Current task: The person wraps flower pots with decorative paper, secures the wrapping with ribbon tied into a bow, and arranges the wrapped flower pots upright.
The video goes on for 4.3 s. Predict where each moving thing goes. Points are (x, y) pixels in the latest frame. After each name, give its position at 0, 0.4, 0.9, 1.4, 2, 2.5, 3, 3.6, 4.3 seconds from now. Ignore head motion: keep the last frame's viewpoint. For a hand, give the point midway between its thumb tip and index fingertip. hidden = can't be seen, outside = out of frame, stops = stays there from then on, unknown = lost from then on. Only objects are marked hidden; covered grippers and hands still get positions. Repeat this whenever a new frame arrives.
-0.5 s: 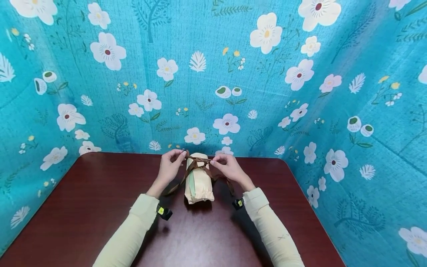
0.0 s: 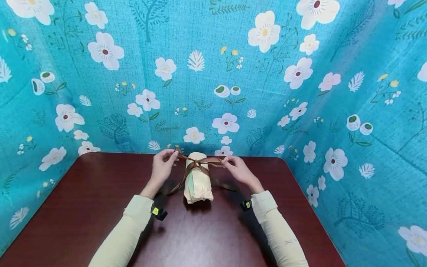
flower pot wrapped in cream paper: (197, 178) (197, 178) (197, 178) (197, 178) (197, 178) (197, 178) (200, 177) (199, 172) (199, 162)
left hand: (181, 153) (176, 155) (171, 160) (168, 166) (167, 171) (183, 167) (196, 176) (198, 172) (198, 164)
right hand: (226, 165) (232, 170) (239, 174) (241, 179) (239, 183) (226, 168) (208, 175) (206, 172) (205, 167)

